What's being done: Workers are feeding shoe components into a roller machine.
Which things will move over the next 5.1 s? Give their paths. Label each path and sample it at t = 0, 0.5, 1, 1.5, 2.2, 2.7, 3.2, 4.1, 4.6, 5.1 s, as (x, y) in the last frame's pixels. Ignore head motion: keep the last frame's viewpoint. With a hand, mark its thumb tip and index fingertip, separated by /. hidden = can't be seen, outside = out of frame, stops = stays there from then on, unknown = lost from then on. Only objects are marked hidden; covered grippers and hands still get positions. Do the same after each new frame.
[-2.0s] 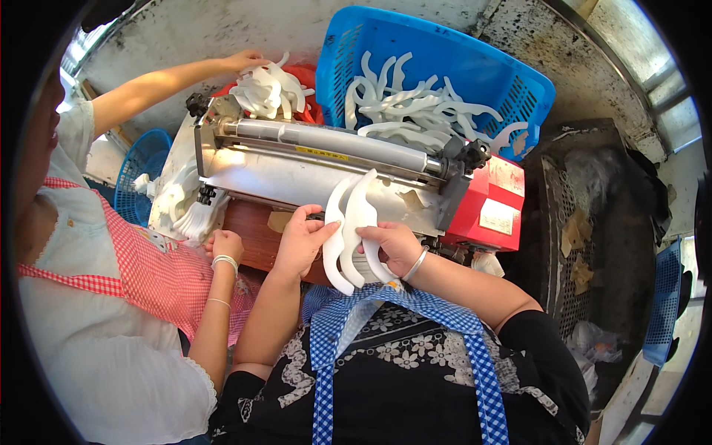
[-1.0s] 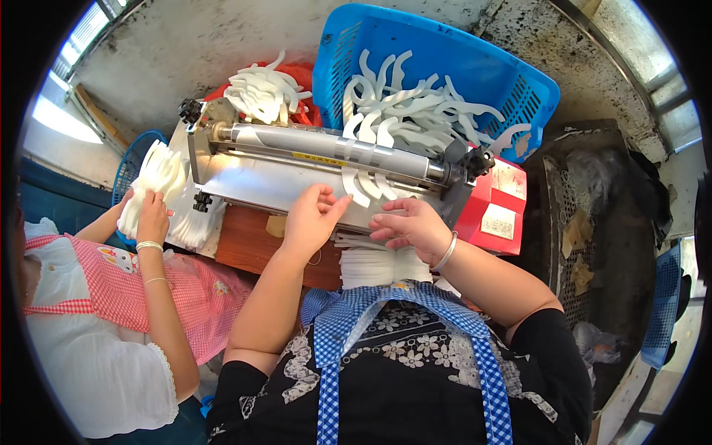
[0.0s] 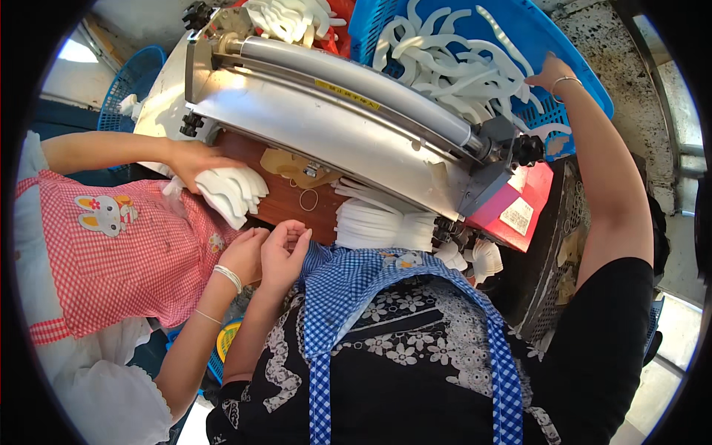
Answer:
bunch of curved white foam strips: (384, 235) (395, 246) (396, 242) (410, 244) (418, 236) (385, 187) (342, 162) (367, 189) (365, 196) (366, 184)
left hand: (309, 233)/(304, 227) (374, 236)/(390, 200) (383, 260)/(384, 225) (384, 267)/(392, 227) (402, 241)/(409, 217) (399, 204)/(398, 184) (341, 181)/(339, 167) (358, 199)/(367, 192) (362, 194)/(348, 193) (364, 173)/(348, 159)
right hand: (528, 80)/(543, 61) (436, 255)/(438, 248) (392, 253)/(396, 253) (500, 235)/(495, 236) (463, 258)/(469, 253) (397, 222)/(402, 206) (385, 188)/(380, 194) (373, 201)/(375, 197) (376, 197)/(376, 196) (390, 181)/(384, 185)

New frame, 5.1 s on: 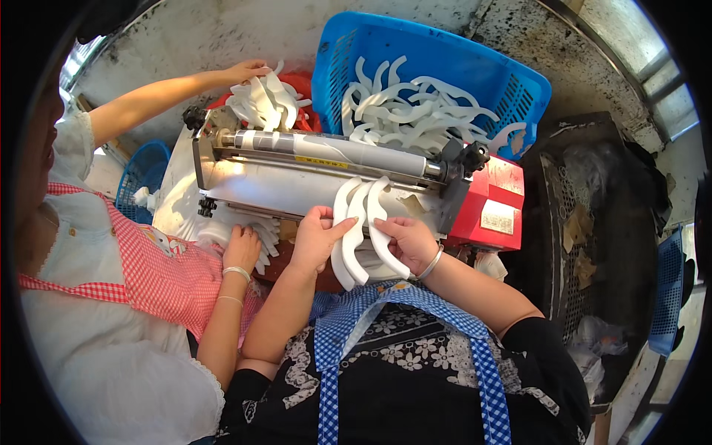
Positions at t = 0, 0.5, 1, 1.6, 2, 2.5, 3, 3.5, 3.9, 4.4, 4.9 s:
bunch of curved white foam strips: (360, 230) (370, 202) (363, 136) (375, 111) hidden hidden hidden hidden hidden hidden hidden
bunch of curved white foam strips: hidden hidden (389, 271) (389, 271) (389, 271) (407, 273) (409, 267) (405, 268) (409, 271) (383, 212) (329, 222)
left hand: (352, 218)/(339, 211) (361, 199)/(346, 192) (333, 263)/(326, 256) (317, 301)/(311, 295) (325, 276)/(320, 269) (393, 283)/(396, 266) (390, 282)/(393, 257) (387, 277)/(396, 258) (387, 278)/(399, 253) (380, 238)/(384, 214) (329, 221)/(329, 217)
right hand: (376, 221)/(374, 227) (383, 198)/(382, 202) (374, 121)/(344, 116) (397, 110)/(390, 101) (464, 103)/(469, 76) (455, 282)/(461, 261) (465, 252)/(466, 238) (465, 252)/(469, 238) (455, 254)/(458, 240) (472, 231)/(479, 219) (379, 240)/(380, 246)

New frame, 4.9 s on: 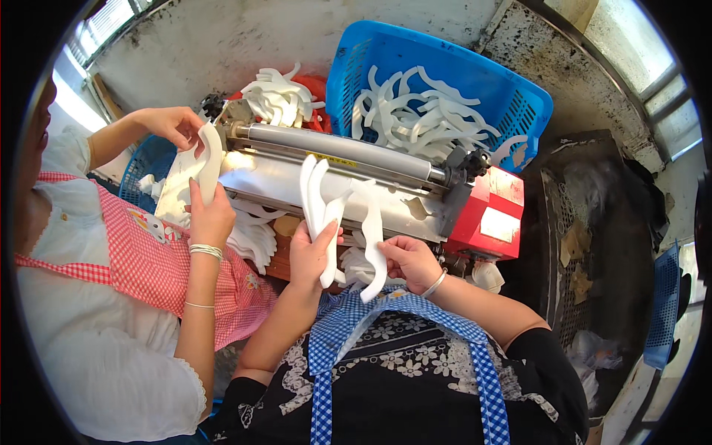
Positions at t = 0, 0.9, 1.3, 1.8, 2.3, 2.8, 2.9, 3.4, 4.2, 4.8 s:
bunch of curved white foam strips: (332, 222) (361, 226) (358, 231) (346, 226) (372, 132) (352, 154) (353, 151) (349, 146) hidden hidden
left hand: (332, 222)/(332, 218) (348, 220)/(365, 234) (331, 227)/(335, 227) (332, 216)/(330, 209) (322, 223)/(316, 213) (307, 296)/(304, 290) (313, 285)/(310, 280) (318, 277)/(316, 274) (331, 266)/(329, 260) (382, 263)/(388, 250)
right hand: (380, 244)/(380, 250) (380, 235)/(382, 234) (380, 227)/(386, 226) (355, 222)/(354, 219) (401, 141)/(389, 107) (397, 164)/(353, 149) (380, 158)/(349, 139) (376, 160)/(367, 154) (500, 102)/(520, 89) (474, 262)/(485, 241)

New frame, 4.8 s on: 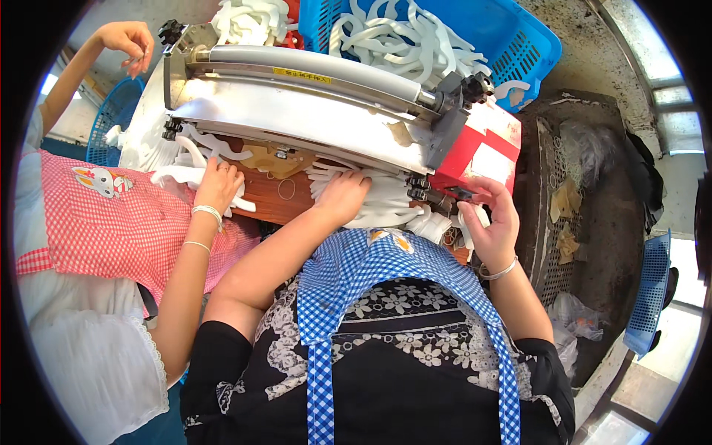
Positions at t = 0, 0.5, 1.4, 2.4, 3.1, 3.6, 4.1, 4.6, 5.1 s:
small bunch of curved white foam strips: (373, 198) (359, 142) (337, 146) hidden hidden hidden hidden hidden hidden
bunch of curved white foam strips: hidden (366, 205) (366, 205) (366, 205) (369, 215) (372, 175) (336, 160) (330, 159) (321, 145)
left hand: (357, 197)/(364, 183) (346, 182)/(342, 166) (314, 143)/(315, 132) (280, 244)/(279, 240) (357, 240)/(362, 220) (358, 222)/(361, 179) (339, 188)/(323, 174) (333, 174)/(310, 157) (316, 146)/(308, 136)
right hand: (466, 202)/(480, 179) (406, 184)/(410, 169) (358, 134)/(367, 136) (445, 44)/(455, 10) (458, 248)/(461, 238) (388, 219)/(383, 197) (353, 175)/(355, 173) (344, 157)/(337, 163) (347, 126)/(341, 133)

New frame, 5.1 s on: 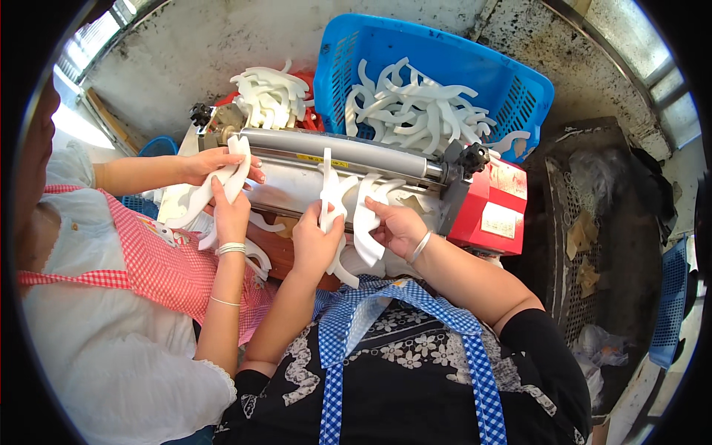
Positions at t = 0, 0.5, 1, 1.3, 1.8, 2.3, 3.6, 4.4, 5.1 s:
bunch of curved white foam strips: (345, 217) (342, 226) (329, 227) (327, 204) (330, 193) (361, 185) hidden hidden hidden
left hand: (340, 219)/(333, 210) (348, 243)/(342, 237) (326, 232)/(326, 229) (329, 207)/(328, 206) (330, 207)/(327, 203) (342, 197)/(348, 182) (345, 232)/(335, 221) (364, 261)/(362, 244) (364, 288)/(359, 243)
right hand: (366, 199)/(361, 204) (357, 240)/(354, 240) (361, 233)/(356, 243) (348, 194)/(346, 203) (361, 234)/(366, 230) (361, 217)/(361, 208) (415, 133)/(382, 113) (496, 126)/(499, 103) (466, 284)/(468, 274)

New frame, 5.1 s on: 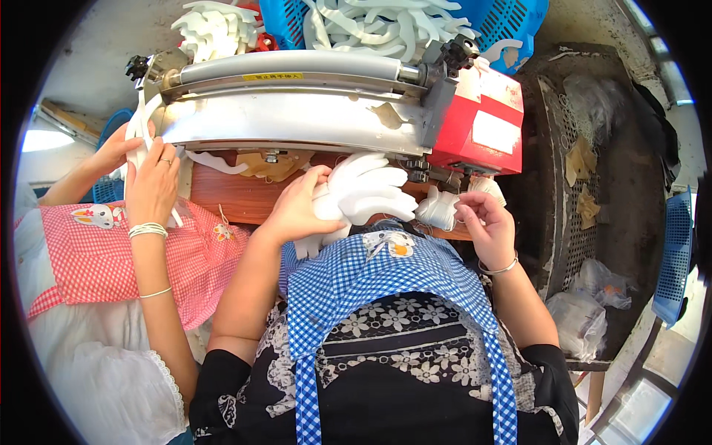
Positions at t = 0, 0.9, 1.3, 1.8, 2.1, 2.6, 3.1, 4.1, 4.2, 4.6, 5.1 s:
large bundle of white foam strips: (356, 195) (370, 200) (412, 225) (377, 196) (371, 188) (359, 193) stops
small bunch of curved white foam strips: hidden hidden hidden hidden hidden (367, 175) (318, 149) (327, 130) (325, 121) (304, 153) (294, 152)
rubber band with white tag: hidden (412, 231) (470, 142) (437, 198) (448, 222) hidden hidden hidden hidden hidden hidden
left hand: (341, 223)/(329, 171) (368, 269)/(382, 210) (378, 279)/(395, 222) (354, 220)/(364, 166) (356, 211)/(362, 176) (352, 205)/(346, 181) (313, 158)/(307, 147) (318, 120)/(319, 115) (316, 111)/(315, 111) (304, 156)/(288, 134) (288, 143)/(284, 136)
right hand: (462, 210)/(463, 198) (403, 247)/(407, 239) (500, 119)/(476, 127) (435, 194)/(435, 180) (460, 193)/(465, 181) (453, 178)/(461, 165) (331, 156)/(325, 159) (344, 113)/(337, 123) (344, 104)/(338, 120) (341, 147)/(348, 150) (345, 36)/(324, 16)

